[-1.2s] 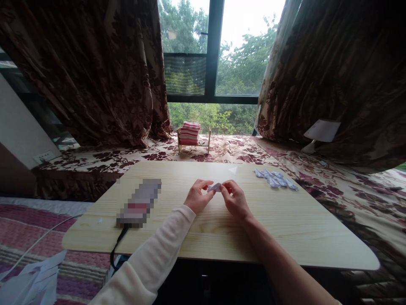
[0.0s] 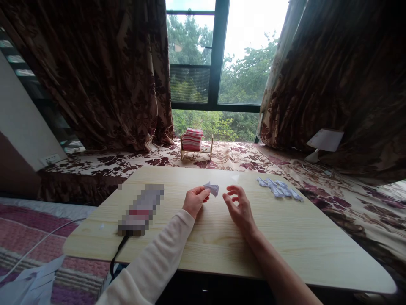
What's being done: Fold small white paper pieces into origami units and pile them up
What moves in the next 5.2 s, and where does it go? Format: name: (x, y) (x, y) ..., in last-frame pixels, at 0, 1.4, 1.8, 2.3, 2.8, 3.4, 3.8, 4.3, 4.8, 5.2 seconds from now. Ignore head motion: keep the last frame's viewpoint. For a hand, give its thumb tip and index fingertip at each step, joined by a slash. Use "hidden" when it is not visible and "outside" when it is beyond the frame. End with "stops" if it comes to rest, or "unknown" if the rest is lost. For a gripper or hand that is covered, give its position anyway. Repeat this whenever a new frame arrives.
white folded paper origami unit: (213, 189) (217, 189) (217, 190) (220, 190) (222, 189) (221, 191) (220, 191) (217, 190) (214, 190) (213, 191)
left hand: (212, 190)/(212, 194) (215, 189)/(215, 194) (216, 192)/(214, 196) (217, 194)/(215, 197) (214, 193)/(213, 189) (217, 194)/(214, 196) (213, 192)/(213, 192) (219, 193)/(221, 201) (216, 193)/(216, 198) (210, 194)/(212, 197)
right hand: (224, 195)/(225, 189) (226, 195)/(219, 189) (225, 195)/(219, 189) (225, 194)/(221, 189) (224, 192)/(221, 188) (223, 193)/(220, 189) (226, 194)/(220, 189) (226, 195)/(218, 189) (222, 199)/(213, 191) (229, 193)/(225, 192)

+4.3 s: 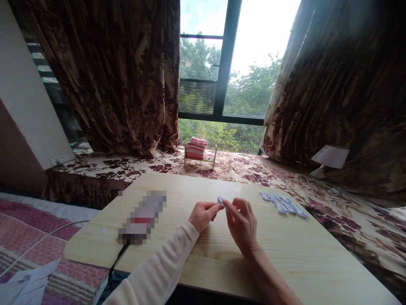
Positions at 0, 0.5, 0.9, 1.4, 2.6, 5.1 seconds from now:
left hand: (223, 205)/(224, 213) (219, 204)/(219, 210) (214, 205)/(216, 208) (218, 205)/(218, 211) (222, 207)/(222, 211) (219, 204)/(220, 207)
right hand: (230, 208)/(222, 201) (226, 211)/(217, 202) (233, 205)/(228, 204) (228, 204)/(225, 210) (229, 204)/(229, 213) unknown

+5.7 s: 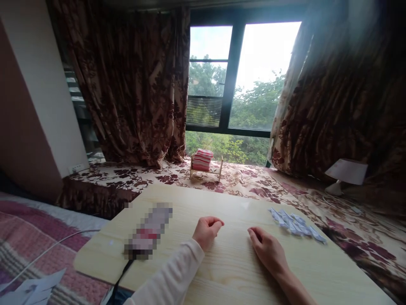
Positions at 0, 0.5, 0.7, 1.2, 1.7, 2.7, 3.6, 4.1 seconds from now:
white folded paper origami unit: hidden hidden hidden hidden hidden (284, 223) (226, 218) (226, 219)
right hand: (250, 230)/(247, 233) (249, 232)/(247, 235) (250, 232)/(247, 234) (266, 228)/(263, 224) (291, 225)/(284, 219) (287, 225)/(284, 228) (229, 224)/(230, 230) (235, 216)/(231, 215)

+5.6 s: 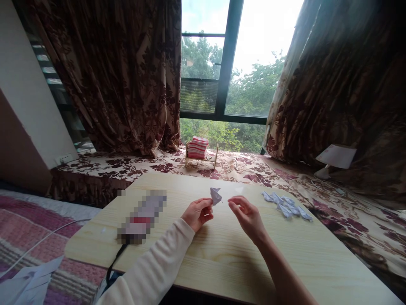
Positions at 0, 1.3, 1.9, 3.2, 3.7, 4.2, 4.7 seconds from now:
white folded paper origami unit: (215, 197) (216, 199) (214, 203) (217, 206) stops
left hand: (213, 201)/(212, 202) (217, 205)/(217, 205) (218, 207)/(217, 205) (215, 205)/(218, 197) (220, 203)/(221, 208) (218, 203)/(220, 207) (220, 205)/(220, 212)
right hand: (230, 203)/(227, 204) (223, 204)/(221, 203) (227, 202)/(223, 211) (223, 203)/(222, 213) (223, 204)/(220, 210) (223, 209)/(220, 206) (222, 204)/(219, 208)

